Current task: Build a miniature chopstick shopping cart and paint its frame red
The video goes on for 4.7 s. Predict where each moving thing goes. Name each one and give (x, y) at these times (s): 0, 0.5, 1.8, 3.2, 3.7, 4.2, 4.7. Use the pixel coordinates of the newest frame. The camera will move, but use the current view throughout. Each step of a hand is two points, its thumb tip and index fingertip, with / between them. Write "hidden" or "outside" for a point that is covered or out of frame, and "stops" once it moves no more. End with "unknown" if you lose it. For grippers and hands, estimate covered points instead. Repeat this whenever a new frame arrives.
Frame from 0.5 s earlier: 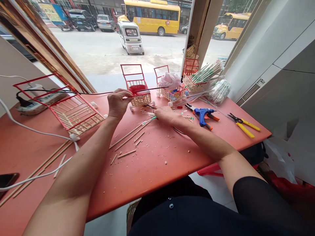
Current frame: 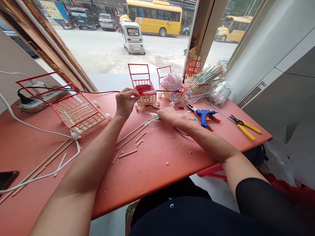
bunch of chopsticks in green-printed wrappers: (157, 119) (159, 120) (166, 142) (167, 140) (177, 122) (171, 129) (170, 133)
chopstick pair in green-printed wrapper: hidden hidden (154, 128) (154, 123) (162, 116) (161, 119) (160, 118)
left hand: (138, 98)/(139, 97) (137, 98)/(139, 88) (160, 139)/(156, 135) (156, 135)/(152, 143) (155, 135)/(151, 145) (158, 141)/(156, 134) (163, 137)/(162, 141)
right hand: (163, 115)/(157, 114) (166, 116)/(160, 119) (156, 115)/(150, 121) (153, 102)/(155, 106) (185, 76)/(180, 92) (168, 83)/(170, 98) (168, 82)/(169, 99)

